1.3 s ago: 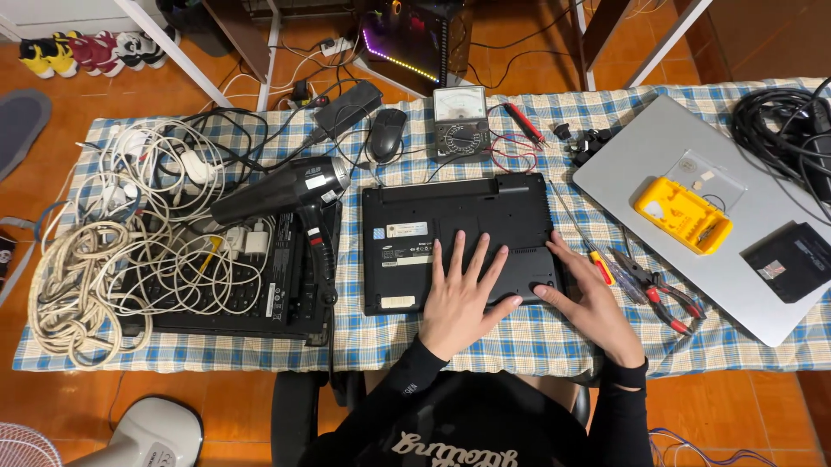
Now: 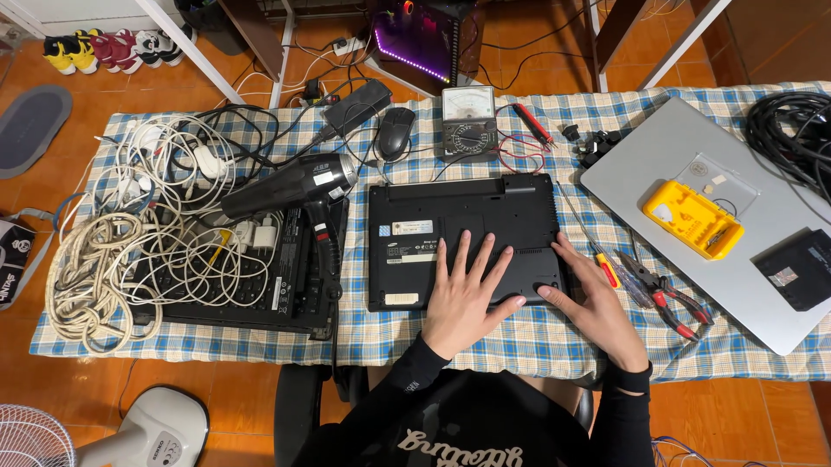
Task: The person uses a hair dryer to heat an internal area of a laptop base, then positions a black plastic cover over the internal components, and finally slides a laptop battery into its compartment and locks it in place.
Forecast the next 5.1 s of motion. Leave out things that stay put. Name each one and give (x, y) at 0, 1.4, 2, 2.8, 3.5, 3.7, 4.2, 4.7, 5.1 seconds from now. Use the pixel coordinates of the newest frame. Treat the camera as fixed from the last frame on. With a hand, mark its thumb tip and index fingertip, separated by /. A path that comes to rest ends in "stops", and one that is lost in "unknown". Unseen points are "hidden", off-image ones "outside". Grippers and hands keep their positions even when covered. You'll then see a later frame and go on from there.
left hand: (522, 303)/(507, 248) (517, 293)/(510, 247) (516, 298)/(527, 261) (505, 315)/(510, 276) (495, 338)/(487, 307) (492, 328)/(486, 302) (469, 290)/(457, 268) (430, 186)/(430, 177) (413, 173)/(418, 166)
right hand: (540, 295)/(553, 245) (536, 292)/(532, 255) (530, 304)/(534, 266) (543, 320)/(544, 282) (545, 347)/(521, 302) (547, 343)/(520, 295) (532, 318)/(529, 286) (494, 211)/(489, 188) (479, 224)/(473, 195)

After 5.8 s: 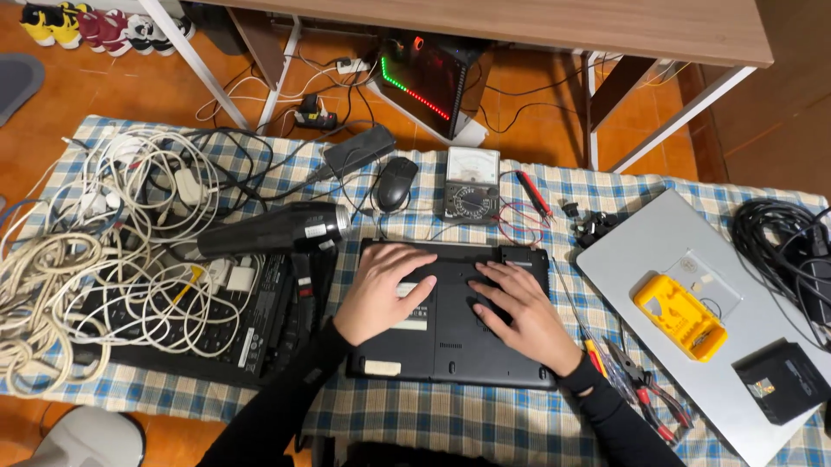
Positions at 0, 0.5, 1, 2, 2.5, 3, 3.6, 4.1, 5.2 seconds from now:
black hair dryer: (288, 230) (288, 230) (288, 230) (288, 230) (288, 230) (288, 230) (288, 230) (282, 228) (516, 246)
black laptop battery: (264, 313) (264, 313) (264, 313) (264, 313) (264, 313) (264, 313) (261, 291) (270, 279) (335, 251)
left hand: (432, 283)/(431, 259) (451, 316)/(437, 258) (447, 305)/(438, 263) (443, 291)/(438, 268) (424, 275)/(415, 269) (417, 310)/(409, 280) (287, 297)/(246, 284) (289, 294)/(257, 278) (315, 214)/(345, 209)
right hand: (477, 310)/(474, 284) (514, 287)/(506, 266) (512, 290)/(509, 267) (521, 287)/(513, 260) (520, 287)/(516, 257) (517, 295)/(514, 265) (404, 332)/(406, 303) (278, 284)/(310, 283) (495, 296)/(490, 284)

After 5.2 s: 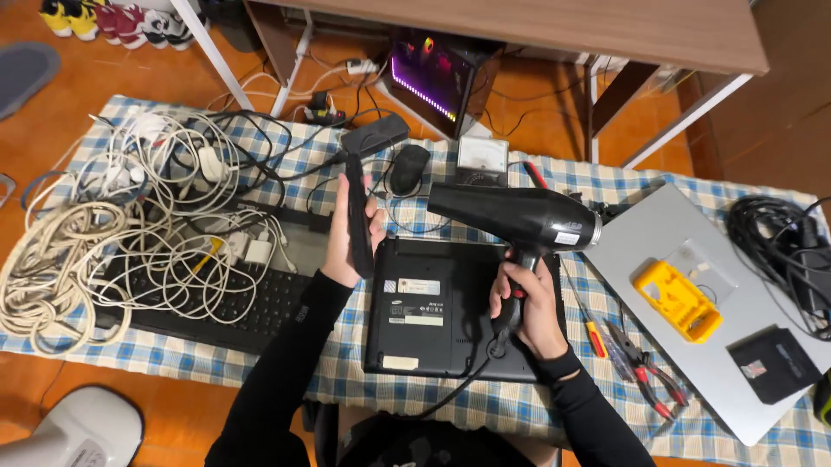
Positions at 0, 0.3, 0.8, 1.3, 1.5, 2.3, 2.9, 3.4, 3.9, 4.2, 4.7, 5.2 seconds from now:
black laptop battery: (358, 215) (362, 213) (362, 214) (368, 200) (365, 199) stops
left hand: (342, 178)/(369, 178) (351, 193)/(370, 201) (352, 193)/(374, 200) (351, 189)/(375, 190) (341, 183)/(376, 192) (342, 186)/(381, 197) (340, 184)/(382, 193) (343, 184)/(385, 194) (341, 183)/(383, 194) (341, 183)/(382, 196) stops
right hand: (510, 263)/(504, 253) (509, 269)/(504, 258) (509, 277)/(504, 263) (508, 278)/(502, 264) stops

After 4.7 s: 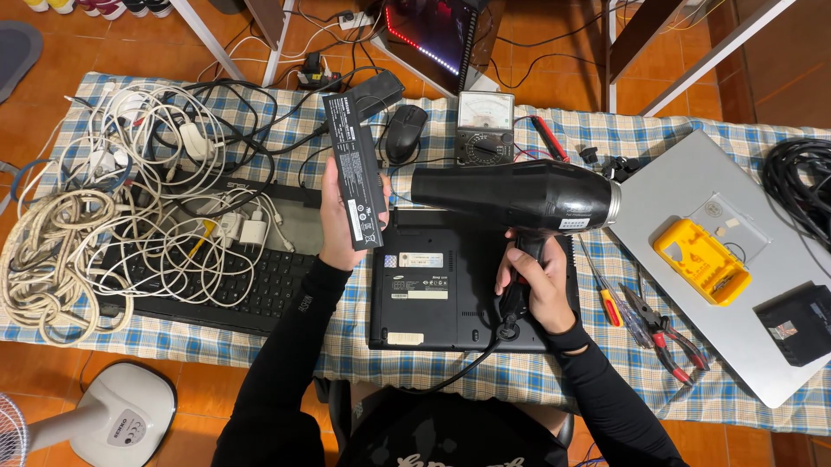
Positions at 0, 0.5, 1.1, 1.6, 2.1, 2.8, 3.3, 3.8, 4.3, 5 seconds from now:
black hair dryer: (532, 196) (532, 197) (534, 197) (536, 197) (545, 190) (554, 190) (552, 195) (546, 198) stops
black laptop battery: (356, 171) (354, 170) (353, 171) (353, 172) (357, 172) (361, 176) (364, 178) (374, 180) (354, 174) (349, 184)
left hand: (328, 160)/(373, 172) (329, 161)/(370, 172) (328, 162)/(371, 171) (328, 161)/(371, 171) (336, 160)/(371, 161) (345, 166)/(367, 159) (351, 169)/(366, 159) (378, 180)/(378, 151) (389, 188)/(366, 164) (324, 171)/(373, 167)
right hand: (515, 252)/(508, 236) (514, 254)/(506, 236) (516, 252)/(508, 235) (517, 251)/(509, 235) (523, 245)/(516, 230) (528, 240)/(523, 232) (527, 244)/(520, 238) (521, 249)/(517, 241) (519, 252)/(516, 242) unknown

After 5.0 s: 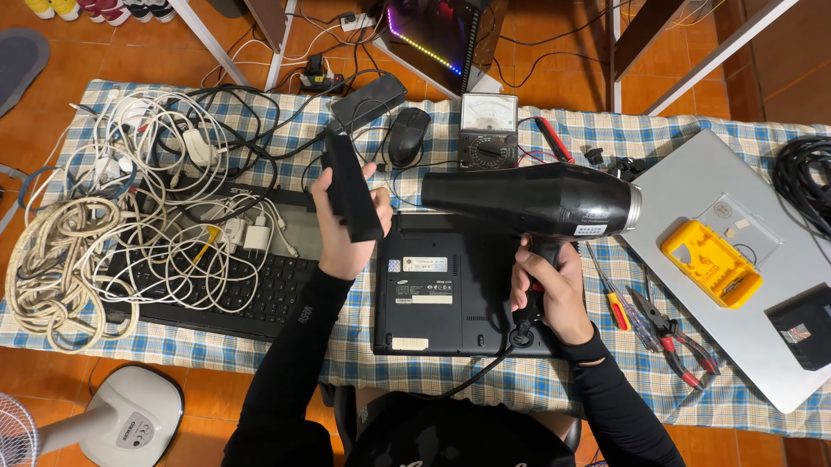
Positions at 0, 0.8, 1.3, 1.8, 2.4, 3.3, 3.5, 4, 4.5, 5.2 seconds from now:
black hair dryer: (548, 201) (548, 203) (542, 206) (581, 200) (569, 198) (579, 191) (570, 196) (533, 203) (536, 207) (567, 198)
black laptop battery: (351, 185) (337, 176) (318, 176) (393, 165) (380, 179) (416, 214) (403, 199) (338, 173) (327, 163) (404, 188)
left hand: (326, 172)/(375, 168) (324, 177)/(354, 152) (320, 174)/(332, 146) (413, 199)/(394, 176) (380, 178)/(399, 169) (397, 188)/(434, 223) (380, 178)/(425, 206) (308, 171)/(360, 167) (327, 164)/(334, 148) (401, 189)/(398, 154)

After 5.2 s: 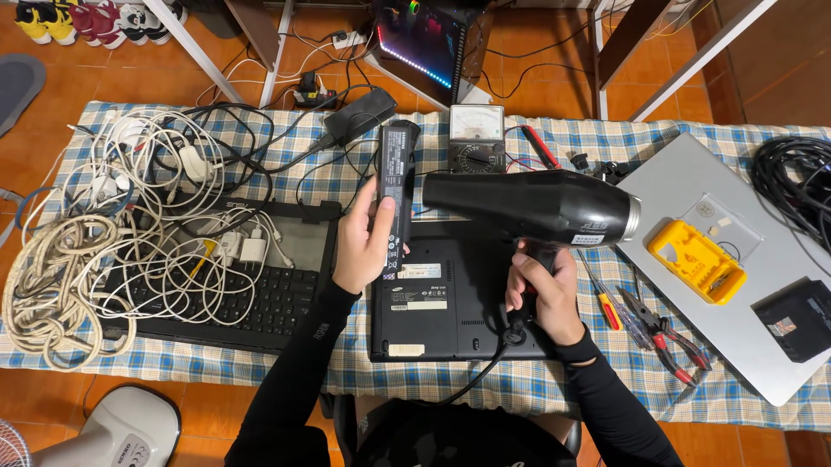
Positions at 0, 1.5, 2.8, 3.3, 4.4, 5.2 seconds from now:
black hair dryer: (547, 208) (573, 198) (262, 169) (273, 172) stops
black laptop battery: (393, 202) (403, 205) (84, 253) (372, 213) (433, 208) (440, 197)
left hand: (390, 203)/(387, 170) (396, 211)/(396, 178) (77, 276)/(65, 244) (373, 220)/(365, 183) (402, 215)/(395, 169) (391, 198)/(390, 168)
right hand: (522, 259)/(518, 250) (541, 246)/(538, 236) (275, 197)/(297, 208) (417, 263)/(392, 249) (468, 242)/(482, 192) (475, 217)/(487, 174)

